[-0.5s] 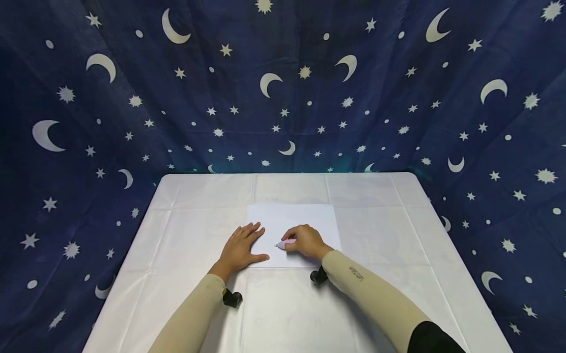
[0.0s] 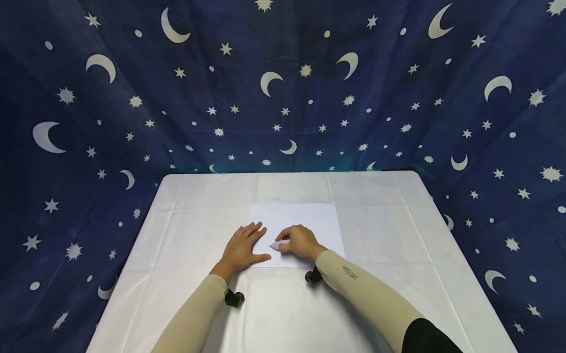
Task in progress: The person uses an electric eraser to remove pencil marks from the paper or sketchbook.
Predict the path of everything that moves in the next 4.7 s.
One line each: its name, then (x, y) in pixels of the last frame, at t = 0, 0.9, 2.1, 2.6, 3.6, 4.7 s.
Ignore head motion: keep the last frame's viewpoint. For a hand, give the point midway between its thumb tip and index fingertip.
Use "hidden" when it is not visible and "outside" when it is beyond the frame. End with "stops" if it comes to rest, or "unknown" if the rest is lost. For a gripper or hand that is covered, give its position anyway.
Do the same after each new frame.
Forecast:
small lilac electric eraser: (279, 245) (284, 244) (292, 244) (286, 244) (277, 244) (332, 224)
right hand: (278, 246) (285, 246) (292, 246) (285, 245) (278, 245) (332, 227)

